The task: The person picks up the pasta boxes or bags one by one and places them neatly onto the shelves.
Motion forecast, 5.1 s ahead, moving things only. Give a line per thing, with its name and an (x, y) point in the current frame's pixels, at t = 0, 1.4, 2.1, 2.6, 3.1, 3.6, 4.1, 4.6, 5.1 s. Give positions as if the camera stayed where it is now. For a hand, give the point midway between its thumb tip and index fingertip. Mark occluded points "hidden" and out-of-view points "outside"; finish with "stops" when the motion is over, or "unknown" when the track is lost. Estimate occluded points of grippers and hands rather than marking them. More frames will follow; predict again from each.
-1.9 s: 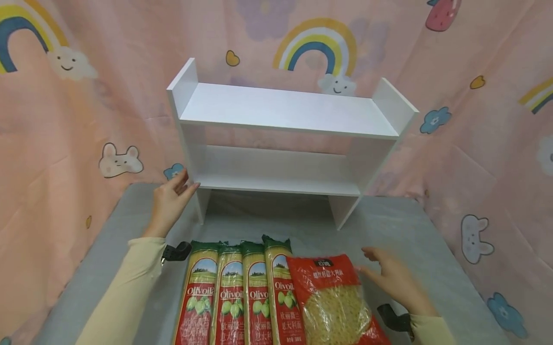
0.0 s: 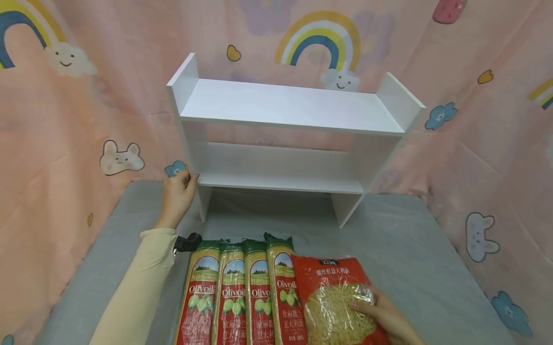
red bag of fusilli pasta: (337, 307) (337, 288) (328, 267) (321, 239) (310, 199) (303, 165) (288, 135) (271, 110) (254, 98)
right hand: (357, 291) (360, 268) (355, 240) (351, 212) (346, 172) (338, 141) (322, 109) (302, 87) (285, 80)

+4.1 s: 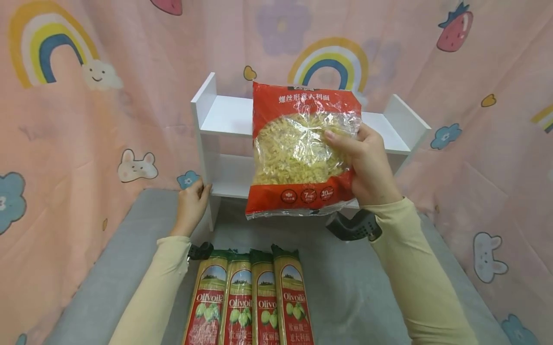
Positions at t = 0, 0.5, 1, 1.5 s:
red bag of fusilli pasta: (303, 149) (286, 125) (270, 113) (259, 113)
right hand: (333, 125) (315, 104) (298, 97) (290, 96)

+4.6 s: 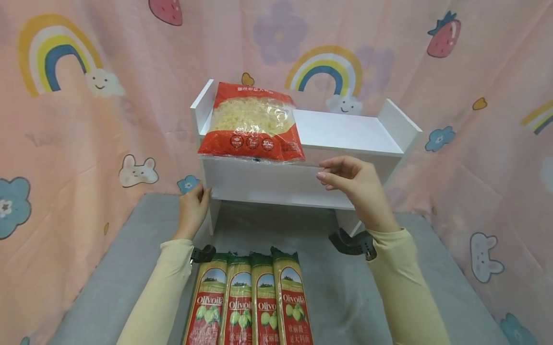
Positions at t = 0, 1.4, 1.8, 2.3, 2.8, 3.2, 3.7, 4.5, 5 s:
right hand: (327, 171) (336, 275) (330, 298) (320, 321) (319, 321) (316, 323) (315, 325) (306, 325) (307, 316)

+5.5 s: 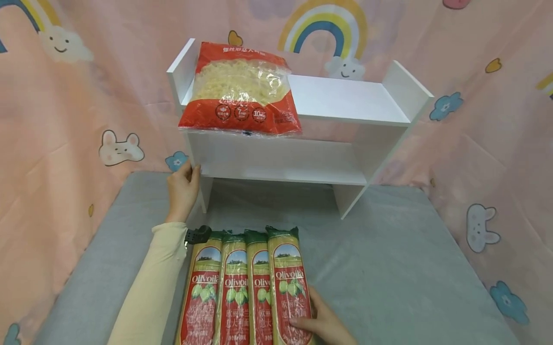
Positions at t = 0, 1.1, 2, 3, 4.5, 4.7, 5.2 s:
Olivoila spaghetti pack: (290, 286) (292, 290) (298, 284) (326, 252) (344, 168) (341, 152) (336, 121)
right hand: (301, 295) (299, 295) (306, 291) (337, 252) (355, 166) (351, 154) (348, 119)

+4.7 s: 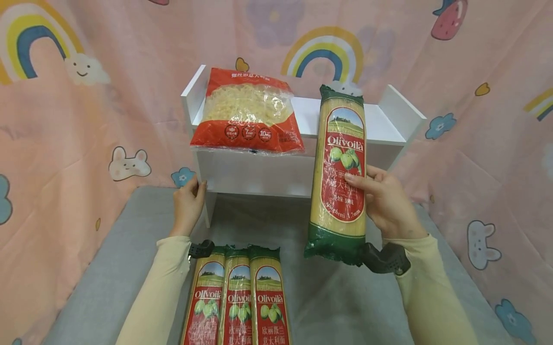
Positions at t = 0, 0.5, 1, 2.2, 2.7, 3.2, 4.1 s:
Olivoila spaghetti pack: (341, 168) (336, 138) (334, 122) (325, 118) (325, 118) (321, 117) (321, 114)
right hand: (351, 169) (347, 137) (345, 117) (354, 130) (351, 138) (348, 134) (346, 200)

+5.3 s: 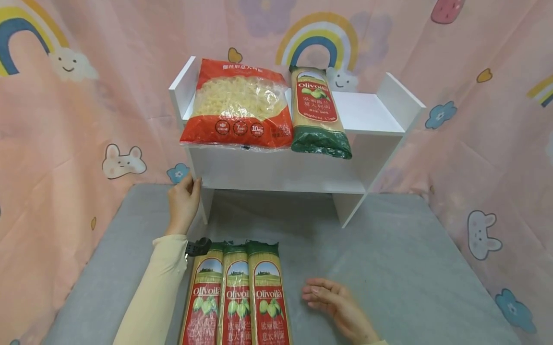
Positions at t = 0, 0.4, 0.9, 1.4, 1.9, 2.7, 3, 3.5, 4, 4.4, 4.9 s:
Olivoila spaghetti pack: (269, 303) (269, 303) (269, 303) (269, 303) (269, 303) (268, 303) (268, 303) (268, 306) (269, 308) (270, 312) (272, 314)
right hand: (315, 283) (308, 299) (302, 307) (298, 312) (292, 316) (289, 314) (288, 309) (283, 316) (285, 313) (283, 321) (280, 326)

